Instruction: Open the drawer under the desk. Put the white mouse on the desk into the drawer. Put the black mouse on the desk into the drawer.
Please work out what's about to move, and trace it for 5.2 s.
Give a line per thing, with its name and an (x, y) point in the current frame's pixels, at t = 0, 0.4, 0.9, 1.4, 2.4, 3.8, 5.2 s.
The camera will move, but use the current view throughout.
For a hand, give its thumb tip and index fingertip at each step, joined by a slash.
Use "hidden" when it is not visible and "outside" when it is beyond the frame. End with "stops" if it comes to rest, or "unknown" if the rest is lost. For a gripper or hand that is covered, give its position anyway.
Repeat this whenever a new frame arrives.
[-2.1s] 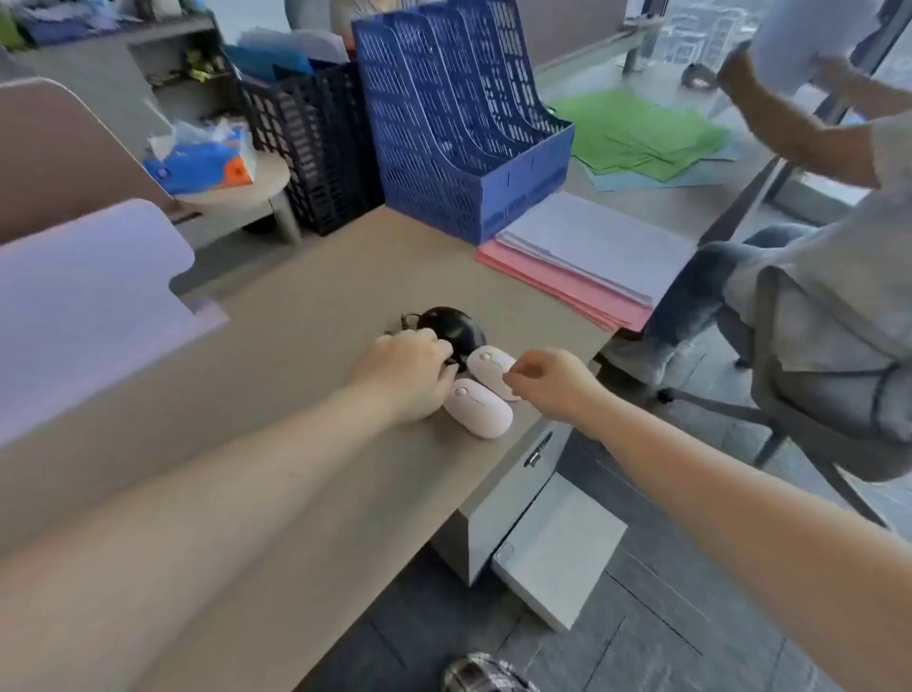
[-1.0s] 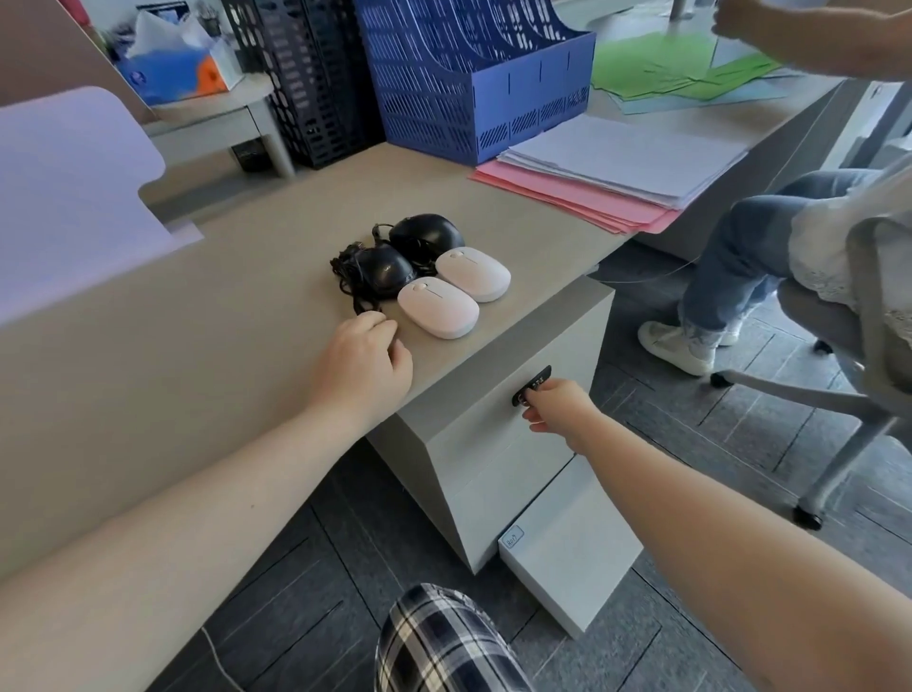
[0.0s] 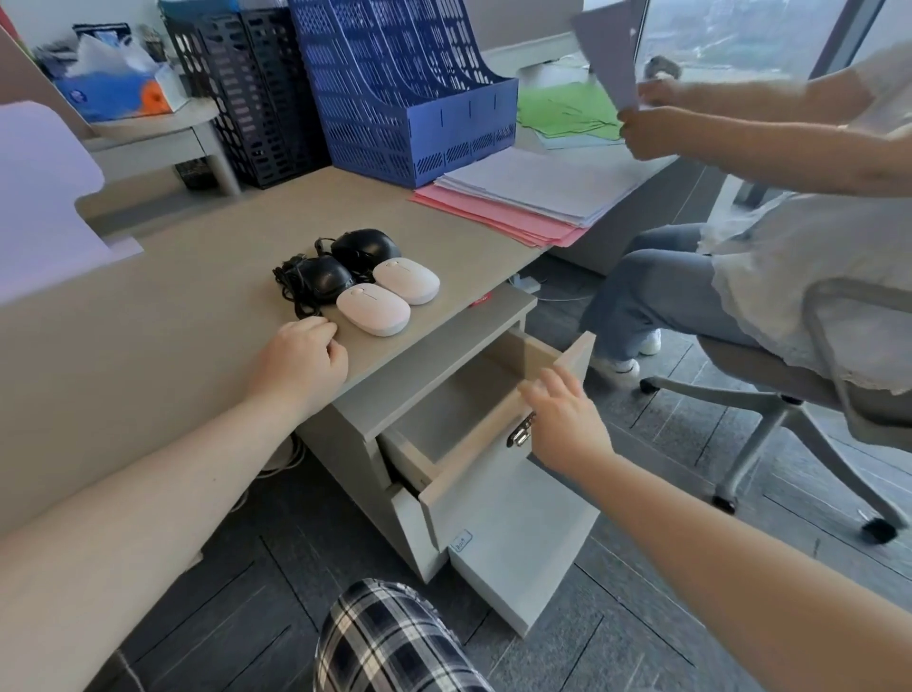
desk cabinet drawer: (492, 431) (503, 441) (561, 500) (566, 490) stops
white wireless mouse: (373, 310) (373, 310) (373, 310) (373, 310) (381, 303) (497, 440) (480, 434)
white wireless mouse: (406, 280) (406, 280) (406, 280) (406, 280) (406, 276) (511, 414) (504, 410)
left hand: (323, 341)/(325, 349) (324, 339)/(328, 326) (327, 340)/(329, 324) (329, 341)/(331, 337) (424, 317)/(363, 285) (519, 459)/(460, 401) (423, 275)/(407, 272)
right hand: (549, 421)/(526, 385) (553, 414)/(543, 427) (652, 489)/(660, 498) (605, 462)/(609, 475) (406, 275)/(422, 243) (509, 423)/(524, 417) (465, 268)/(468, 271)

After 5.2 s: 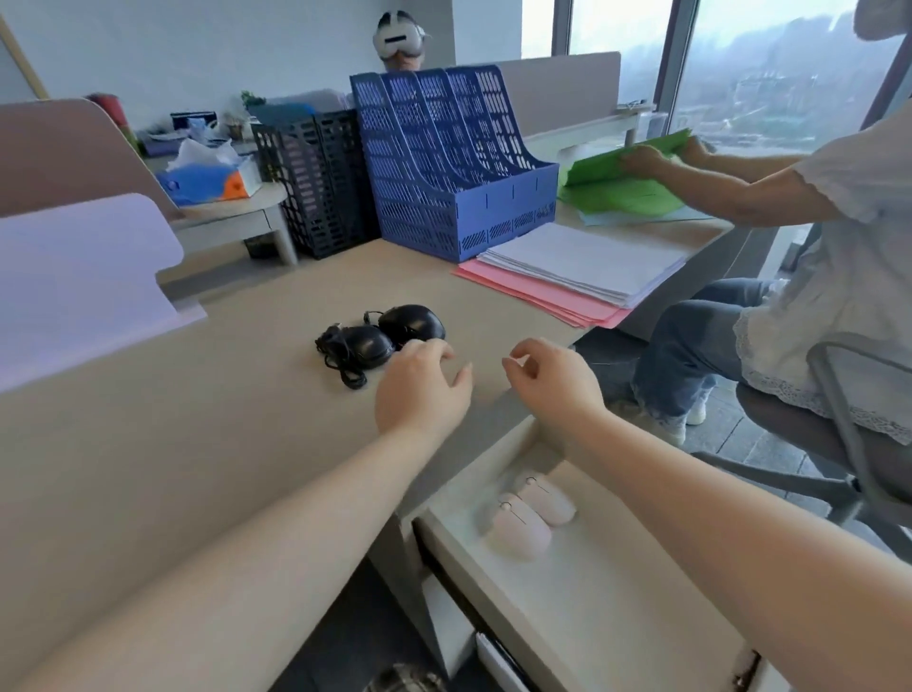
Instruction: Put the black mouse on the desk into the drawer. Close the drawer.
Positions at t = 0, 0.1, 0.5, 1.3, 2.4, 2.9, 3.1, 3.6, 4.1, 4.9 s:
desk cabinet drawer: (620, 585) (620, 585) (620, 585) (620, 585) (620, 585) (620, 585) (620, 585) (620, 585) (647, 628) (529, 507)
black wired mouse: (361, 347) (361, 347) (364, 339) (420, 357) (622, 597) (626, 599) (627, 599) (622, 624) stops
black wired mouse: (410, 325) (410, 325) (406, 322) (470, 328) (609, 530) (610, 541) (609, 541) (623, 551) stops
left hand: (469, 361)/(453, 356) (438, 352)/(405, 332) (402, 337)/(359, 318) (458, 378)/(418, 335) (649, 640)/(586, 558) (658, 653)/(582, 551) (655, 653)/(577, 539) (619, 557)/(568, 521) (508, 435)/(492, 413) (463, 374)/(460, 352)
right hand: (509, 353)/(512, 354) (482, 348)/(487, 337) (406, 330)/(422, 294) (471, 345)/(480, 311) (615, 559)/(609, 514) (617, 576)/(600, 513) (616, 580)/(598, 513) (662, 527)/(661, 525) (759, 565)/(749, 526) (571, 505)/(552, 503)

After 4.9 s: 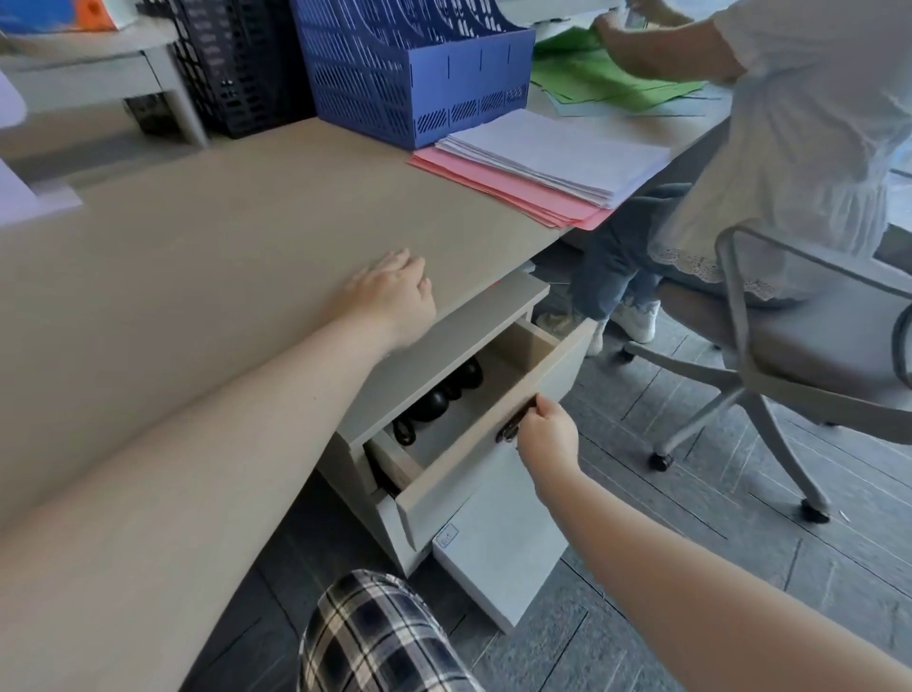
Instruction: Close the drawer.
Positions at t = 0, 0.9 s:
desk cabinet drawer: (492, 425) (458, 392)
right hand: (537, 422)/(517, 420) (490, 395)/(485, 365)

